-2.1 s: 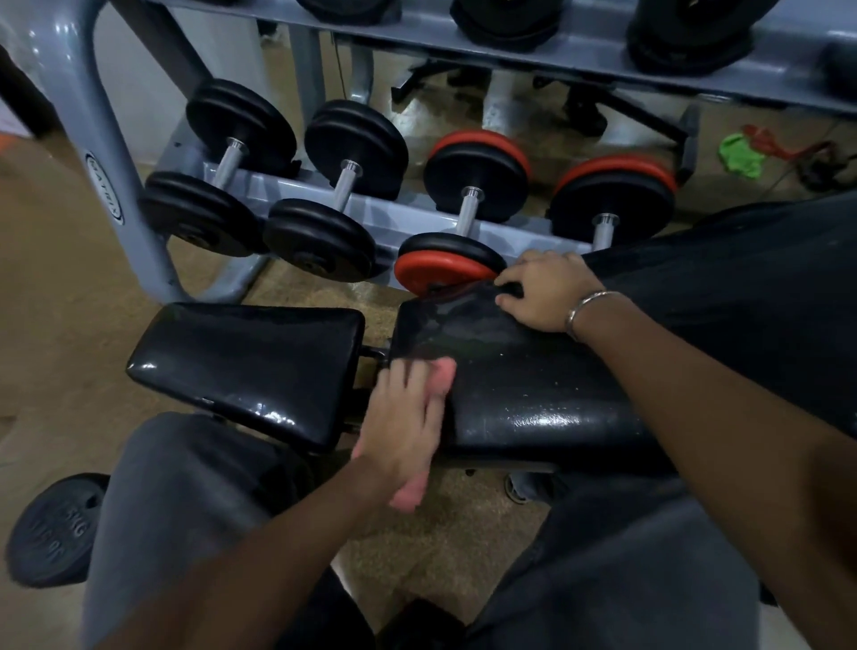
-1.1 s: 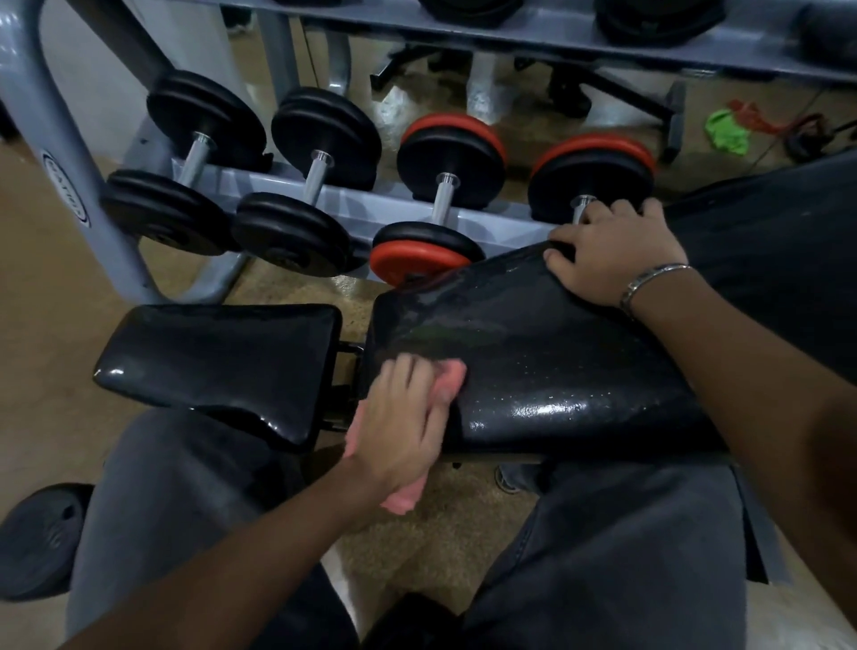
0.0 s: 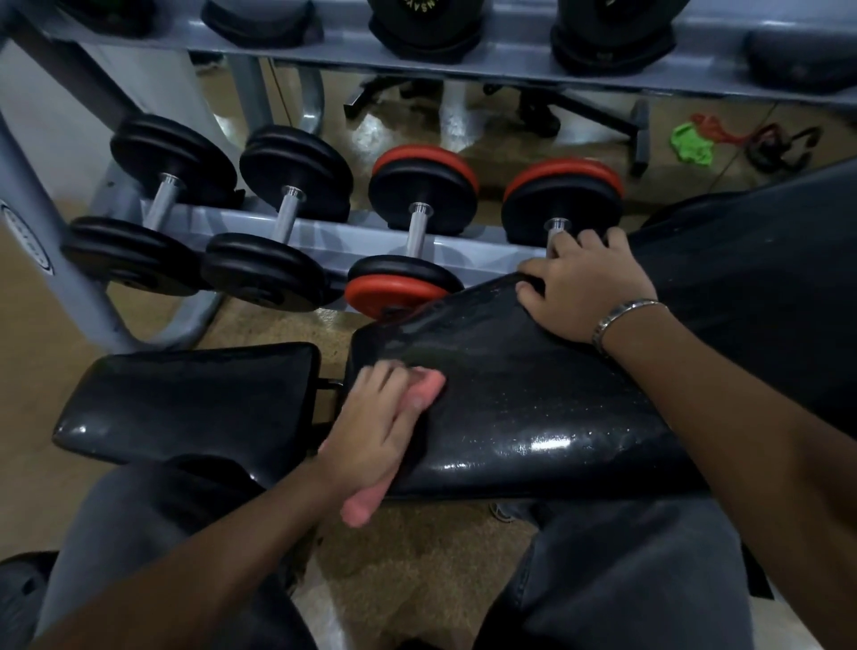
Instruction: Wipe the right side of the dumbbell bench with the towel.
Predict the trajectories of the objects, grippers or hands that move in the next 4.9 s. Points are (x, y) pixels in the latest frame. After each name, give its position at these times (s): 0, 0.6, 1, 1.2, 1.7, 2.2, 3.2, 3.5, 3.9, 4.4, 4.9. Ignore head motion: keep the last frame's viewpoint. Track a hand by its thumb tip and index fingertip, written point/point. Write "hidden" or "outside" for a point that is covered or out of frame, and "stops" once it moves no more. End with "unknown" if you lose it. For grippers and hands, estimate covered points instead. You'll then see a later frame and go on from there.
pink towel: (387, 442) (400, 354) (401, 351) (392, 346) (379, 362) (404, 354) (415, 350) (422, 346) (445, 345) (433, 352) (439, 342)
left hand: (416, 394)/(421, 386) (437, 293)/(437, 303) (440, 291)/(443, 299) (438, 283)/(439, 297) (414, 299)/(418, 304) (455, 303)/(450, 316) (423, 278)/(429, 285) (433, 288)/(437, 272) (456, 291)/(455, 274) (445, 311)/(448, 282) (447, 285)/(449, 272)

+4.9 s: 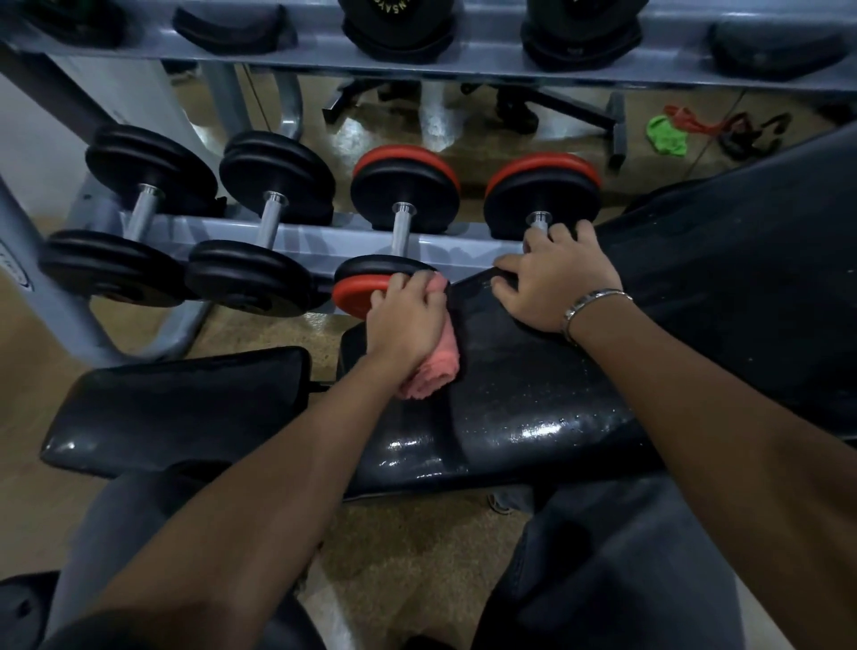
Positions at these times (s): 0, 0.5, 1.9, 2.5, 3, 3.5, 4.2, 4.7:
pink towel: (427, 339) (441, 392) (456, 377) (448, 321) (482, 309) (478, 323) (489, 352) (454, 385)
left hand: (432, 282)/(434, 270) (448, 349)/(436, 316) (456, 324)/(444, 291) (469, 275)/(482, 257) (506, 252)/(511, 250) (493, 297)/(504, 258) (507, 319)/(503, 273) (470, 355)/(471, 309)
right hand: (495, 276)/(506, 265) (493, 275)/(506, 263) (605, 316)/(600, 288) stops

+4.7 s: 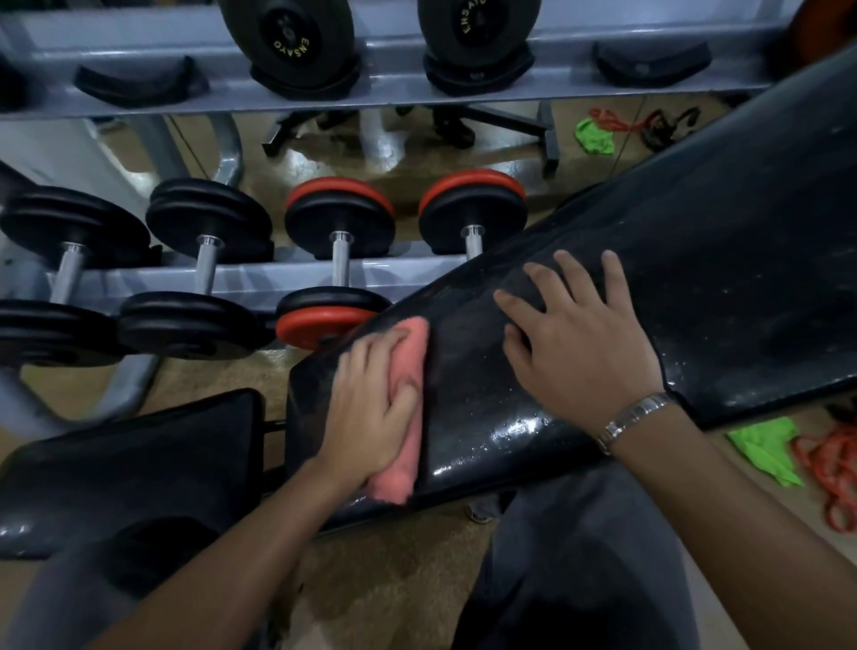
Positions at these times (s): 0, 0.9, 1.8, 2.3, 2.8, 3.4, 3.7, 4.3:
pink towel: (394, 410) (418, 455) (451, 472) (457, 475) (439, 436) (449, 377) (424, 349) (461, 326)
left hand: (404, 379)/(403, 333) (431, 417)/(412, 368) (486, 464)/(475, 394) (484, 492)/(500, 433) (451, 401)/(449, 347) (464, 332)/(448, 298) (426, 295)/(414, 276) (477, 290)/(482, 256)
right hand: (516, 328)/(516, 296) (516, 327)/(516, 294) (516, 323)/(515, 295) (514, 319)/(515, 295) (570, 309)/(547, 290) (567, 317)/(558, 295) stops

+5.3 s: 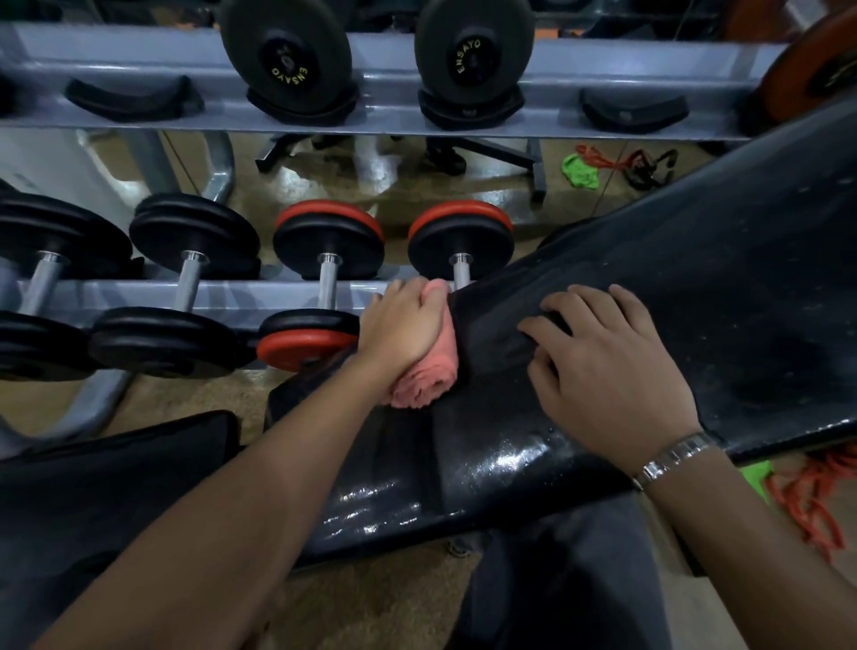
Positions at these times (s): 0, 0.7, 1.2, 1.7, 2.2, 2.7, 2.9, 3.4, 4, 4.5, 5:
pink towel: (424, 348) (447, 389) (431, 379) (452, 391) (458, 418) (462, 444) (472, 406) (522, 476) (505, 446) (573, 476) (561, 460)
left hand: (431, 284)/(437, 286) (459, 365)/(475, 312) (446, 337)/(439, 302) (467, 345)/(456, 306) (493, 390)/(500, 336) (494, 425)/(515, 370) (504, 369)/(507, 317) (565, 481)/(581, 414) (528, 392)/(509, 342) (630, 469)/(633, 397) (588, 449)/(621, 408)
right hand: (548, 354)/(541, 332) (545, 350)/(538, 328) (615, 302)/(603, 290) (638, 302)/(632, 286) (629, 301)/(624, 282) (627, 299)/(624, 274) (628, 300)/(627, 275) (629, 302)/(629, 279) (669, 297)/(624, 296) (690, 287)/(681, 268) (684, 284)/(681, 266)

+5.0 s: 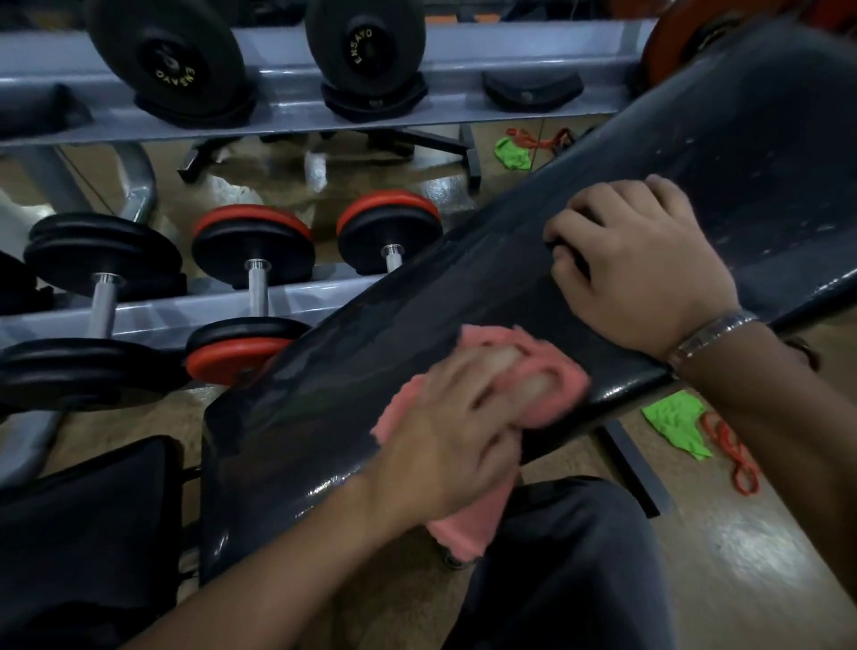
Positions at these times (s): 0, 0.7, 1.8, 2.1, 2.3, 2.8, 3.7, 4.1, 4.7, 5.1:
pink towel: (478, 428) (470, 391) (424, 300) (405, 306) (442, 318) (489, 385) (461, 367) (477, 296) (478, 249) (473, 250)
left hand: (500, 413)/(528, 371) (507, 370)/(525, 308) (436, 260)/(432, 218) (408, 249)/(402, 232) (458, 277)/(446, 231) (530, 364)/(510, 287) (491, 333)/(487, 271) (497, 263)/(490, 203) (496, 185)/(491, 171) (493, 191)/(490, 171)
right hand: (567, 248)/(567, 232) (565, 244)/(566, 235) (567, 246)/(568, 238) (565, 246)/(567, 238) (564, 247)/(566, 237) (566, 242)/(569, 233) (647, 247)/(636, 235) stops

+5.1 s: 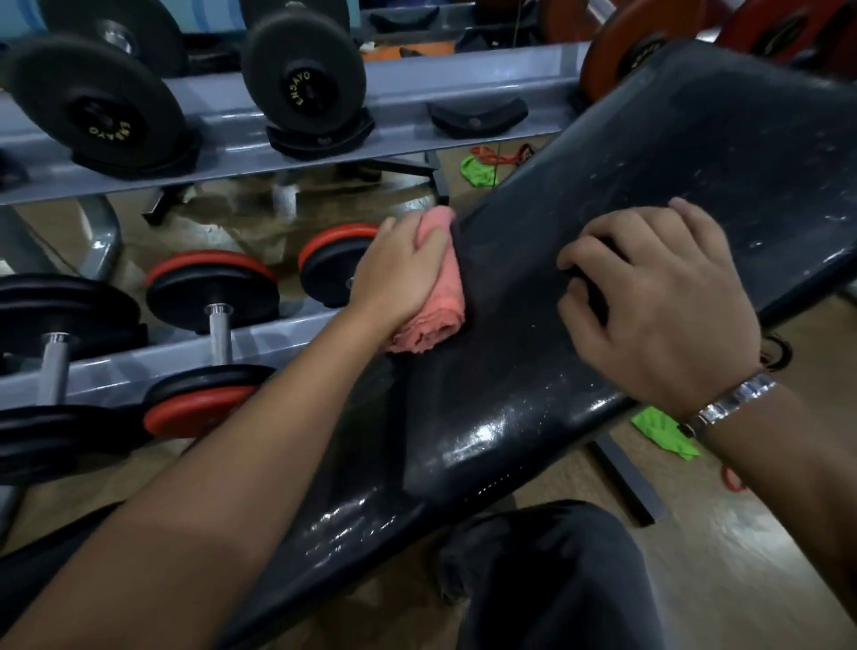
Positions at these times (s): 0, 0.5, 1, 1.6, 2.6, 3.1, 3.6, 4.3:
pink towel: (426, 284) (417, 487) (486, 458) (427, 291) (468, 317) (470, 313) (494, 363) (548, 357)
left hand: (438, 225)/(435, 203) (468, 491)/(441, 415) (544, 465)/(528, 398) (432, 221)/(433, 217) (481, 263)/(470, 220) (496, 266)/(484, 218) (522, 326)/(525, 263) (493, 279)/(593, 319)
right hand: (581, 274)/(579, 260) (584, 270)/(584, 259) (589, 268)/(583, 262) (593, 271)/(582, 260) (591, 273)/(583, 268) (591, 272)/(583, 268) (589, 269)/(581, 265) (558, 357)/(585, 323)

